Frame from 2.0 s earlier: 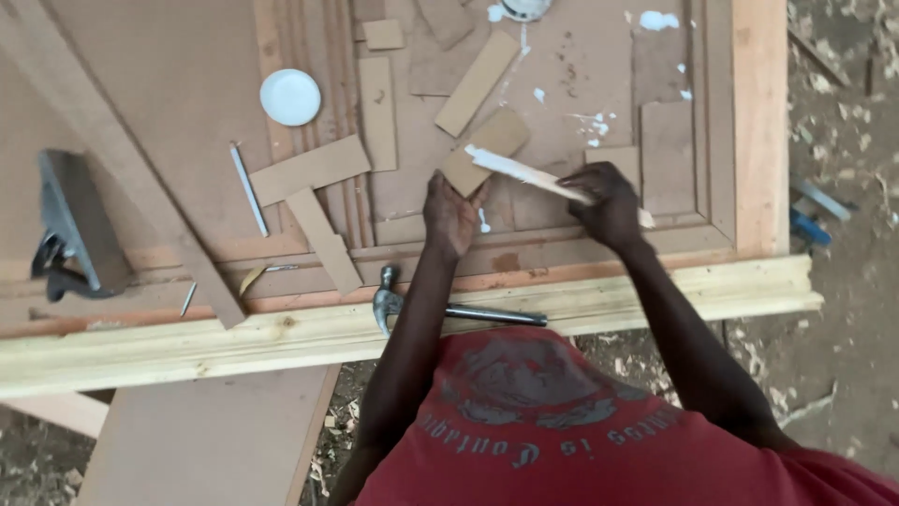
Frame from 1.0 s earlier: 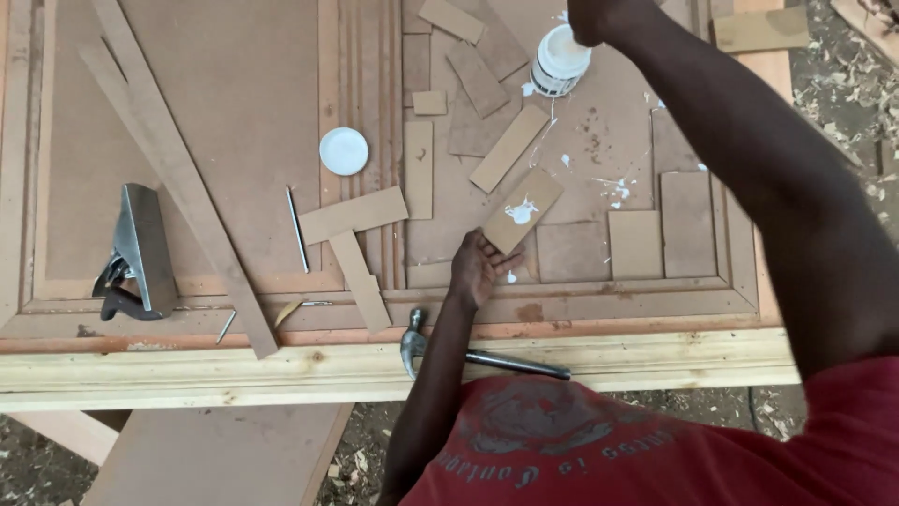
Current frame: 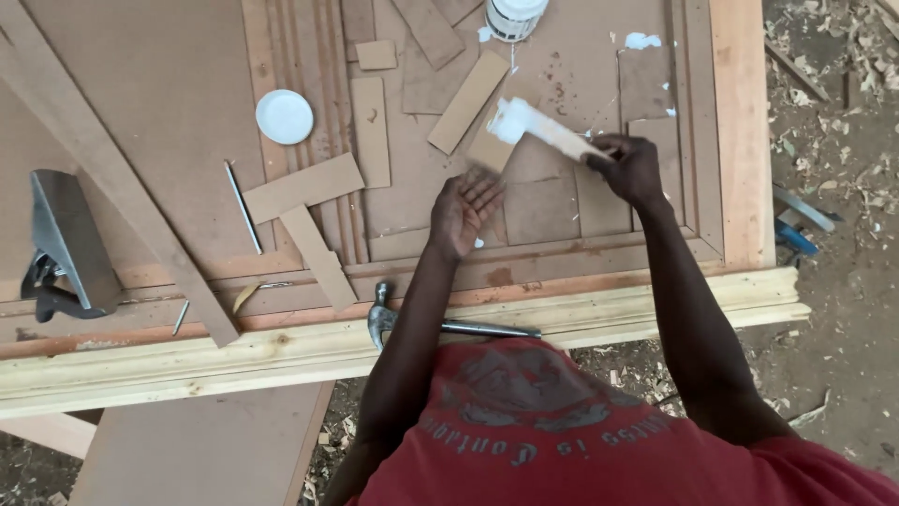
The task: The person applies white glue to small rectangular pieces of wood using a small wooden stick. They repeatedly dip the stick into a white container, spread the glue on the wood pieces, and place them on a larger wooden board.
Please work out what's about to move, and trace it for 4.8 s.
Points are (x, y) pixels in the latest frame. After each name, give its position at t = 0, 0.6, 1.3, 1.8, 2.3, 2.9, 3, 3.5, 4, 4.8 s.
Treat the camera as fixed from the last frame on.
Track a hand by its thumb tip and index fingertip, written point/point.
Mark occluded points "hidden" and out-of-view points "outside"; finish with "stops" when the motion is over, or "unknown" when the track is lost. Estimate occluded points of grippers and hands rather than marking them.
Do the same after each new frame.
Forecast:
wooden glue stick: (565, 138) (572, 109) (577, 125) (546, 143) (565, 102) (577, 77) (573, 50) (554, 38) stops
tan rectangular wood piece: (500, 138) (502, 124) (511, 119) (508, 113) (516, 112) (497, 126) (488, 130) (470, 112) (553, 150) outside
left hand: (464, 172)/(477, 175) (502, 169)/(467, 146) (488, 148)/(475, 124) (481, 149)/(474, 134) (487, 144)/(481, 137) (469, 161)/(463, 154) (457, 168)/(450, 162) (422, 180)/(421, 179) (495, 197)/(495, 197) (535, 133)/(513, 152)
right hand: (581, 160)/(587, 144) (585, 123)/(590, 109) (585, 140)/(586, 127) (565, 168)/(566, 154) (580, 128)/(585, 114) (588, 101)/(571, 63) (577, 67)/(560, 46) (588, 73)/(590, 77) (539, 187)/(534, 194) outside

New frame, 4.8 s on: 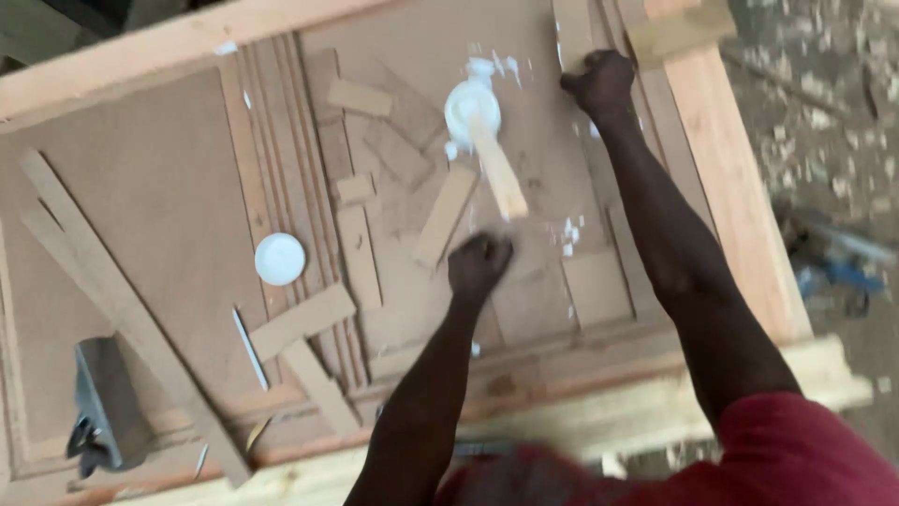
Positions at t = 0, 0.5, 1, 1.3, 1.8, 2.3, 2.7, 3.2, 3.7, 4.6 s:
wooden glue stick: (497, 166) (497, 166) (497, 166) (497, 166) (497, 166) (487, 153) (505, 98) (555, 151) (539, 269) (529, 305)
stained yellowish wood piece: (681, 32) (681, 32) (671, 48) (663, 58) (503, 258) (422, 356) (426, 351) (430, 340) (453, 276) (439, 289)
left hand: (506, 234)/(489, 256) (504, 238)/(492, 246) (506, 239)/(495, 247) (501, 235)/(491, 248) (487, 243)/(494, 231) (397, 356)/(436, 339) (406, 358)/(435, 341) (410, 341)/(441, 330) (430, 282)/(455, 269) (417, 298)/(438, 284)

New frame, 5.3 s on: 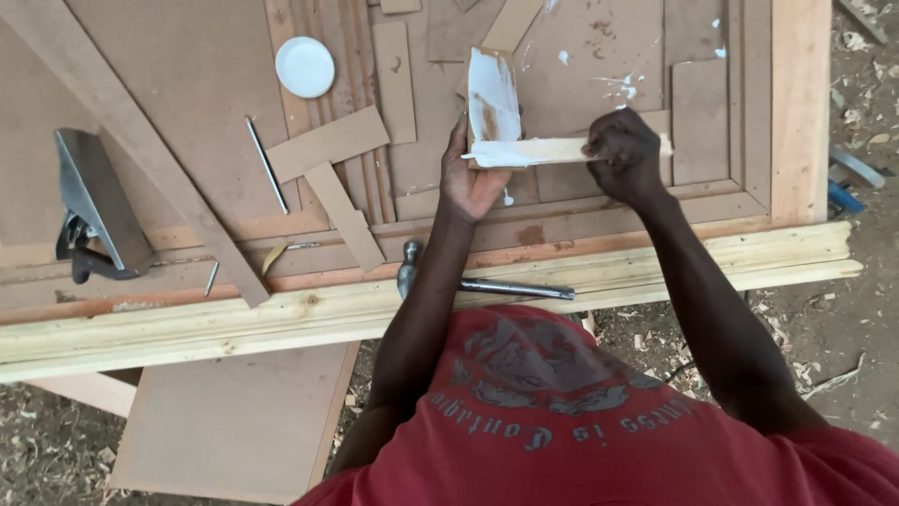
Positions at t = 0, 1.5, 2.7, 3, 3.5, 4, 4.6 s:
wooden glue stick: (565, 150) outside hidden hidden hidden hidden hidden
stained yellowish wood piece: (493, 108) (431, 137) outside outside outside outside outside
long light tan wood piece: (508, 28) (508, 28) (481, 158) (489, 152) stops
large square brown wood piece: (458, 28) (458, 28) (450, 134) stops
left hand: (467, 111)/(490, 99) (406, 152)/(424, 136) (464, 19)/outside outside outside (550, 4)/outside (406, 50)/(393, 25)
right hand: (587, 143)/(592, 148) outside (463, 142)/(488, 99) (565, 199)/(573, 179) (602, 215)/(614, 198) (598, 222)/(614, 205) (595, 227)/(600, 212)

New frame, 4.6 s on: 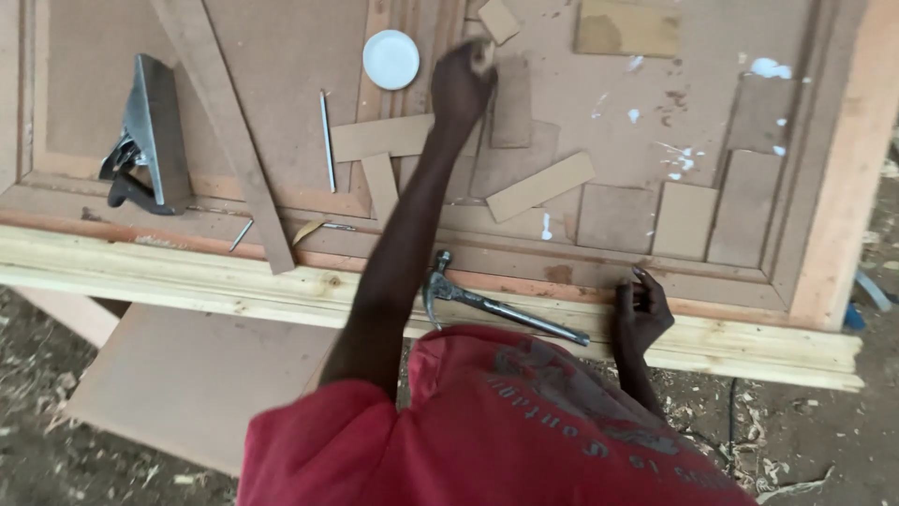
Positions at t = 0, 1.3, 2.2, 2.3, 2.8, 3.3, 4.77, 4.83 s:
long light tan wood piece: (539, 187) (545, 150) (348, 234) (331, 232) (426, 209) (425, 270) (164, 221) (154, 224)
brown rectangular wood piece: (511, 101) (398, 222) hidden hidden hidden hidden hidden hidden
large square brown wood piece: (514, 157) (514, 157) (524, 134) (558, 104) (548, 190) (419, 212) (222, 184) (222, 188)
narrow tan wood piece: (480, 221) (480, 221) (480, 221) (480, 221) (480, 221) (480, 221) (471, 187) (474, 180)
left hand: (493, 69)/(488, 43) (393, 207)/(405, 176) (343, 210)/(339, 205) (328, 206)/(326, 209) (438, 187)/(437, 182) (404, 278)/(403, 217) (190, 191)/(180, 176) (182, 192)/(183, 196)
right hand: (629, 281)/(637, 269) (568, 180)/(566, 155) (521, 170)/(538, 102) (574, 130)/(564, 83) (608, 167)/(567, 162) (571, 112)/(574, 118) (478, 212)/(473, 144) (482, 199)/(489, 134)

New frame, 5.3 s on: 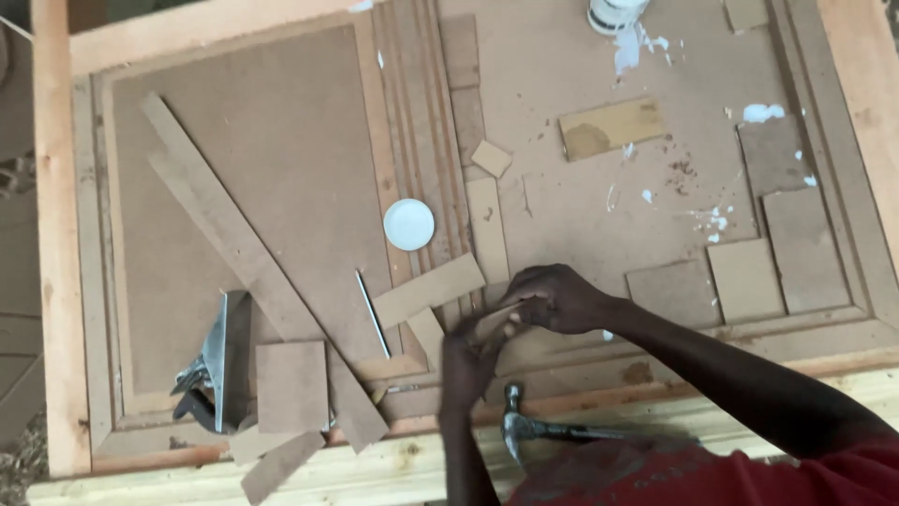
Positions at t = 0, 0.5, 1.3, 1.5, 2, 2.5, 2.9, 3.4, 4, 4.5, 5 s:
wooden glue stick: hidden outside (707, 15) (645, 75) (600, 106) (590, 129) (597, 190) (588, 133) (578, 170) outside outside
long brown wood piece: (492, 325) (489, 305) (526, 214) (514, 153) (513, 135) (519, 151) (518, 150) (523, 156) (517, 157) (523, 156) (508, 28)
narrow tan wood piece: (518, 324) (534, 333) stops
left hand: (499, 330)/(504, 332) (461, 328)/(465, 308) (489, 235)/(496, 250) (488, 174)/(493, 171) (499, 172)/(510, 170) (501, 187)/(519, 188) (475, 187)/(512, 192) (490, 188)/(516, 189) (472, 188)/(516, 177) (496, 189)/(513, 182) (517, 85)/(494, 82)
right hand: (514, 309)/(503, 302) outside (705, 24)/(703, 20) (651, 108)/(655, 79) (596, 115)/(592, 101) (594, 136)/(582, 129) (607, 190)/(599, 182) (589, 137)/(575, 125) (601, 189)/(597, 169) outside (618, 163)/(612, 166)

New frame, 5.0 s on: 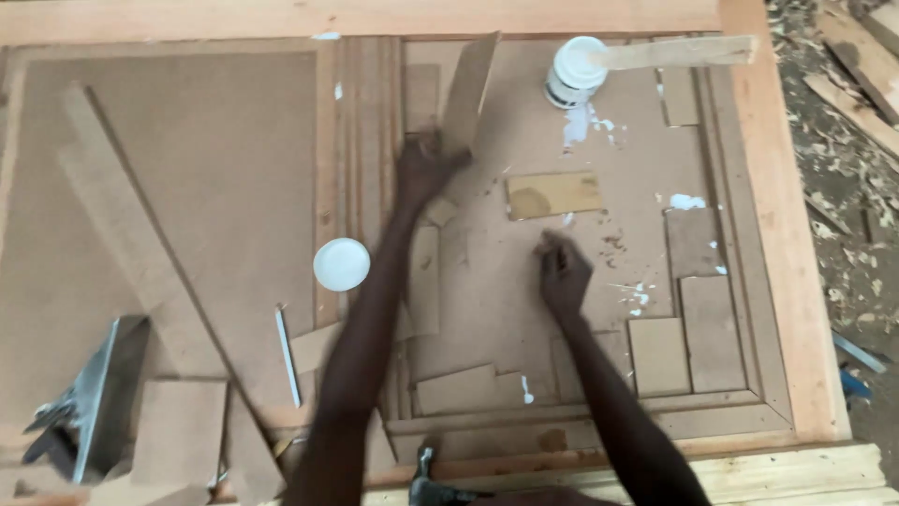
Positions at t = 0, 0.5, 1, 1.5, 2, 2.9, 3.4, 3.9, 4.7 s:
wooden glue stick: (671, 53) (671, 53) (671, 53) (671, 53) (671, 53) (671, 53) (684, 74) (668, 61) (552, 194)
long brown wood piece: (468, 96) (503, 56) (524, 59) (536, 61) (542, 62) (542, 62) (542, 62) (542, 62) hidden
short brown wood piece: (421, 96) (421, 96) (421, 99) (420, 102) (420, 105) (458, 93) (420, 170) (457, 207) (477, 197)
left hand: (469, 153)/(447, 145) (471, 81)/(471, 40) (492, 87)/(495, 58) (491, 88)/(472, 54) (443, 101)/(418, 64) (445, 125)/(453, 94) (403, 178)/(415, 171) (440, 207)/(458, 201) (443, 203)/(462, 197)
right hand: (555, 242)/(550, 242) (547, 246)/(548, 234) (540, 246)/(542, 235) (545, 256)/(542, 242) (544, 262)/(542, 249) (540, 263)/(536, 249) (671, 90)/(673, 63) (642, 85)/(644, 69) (562, 209)/(566, 186)

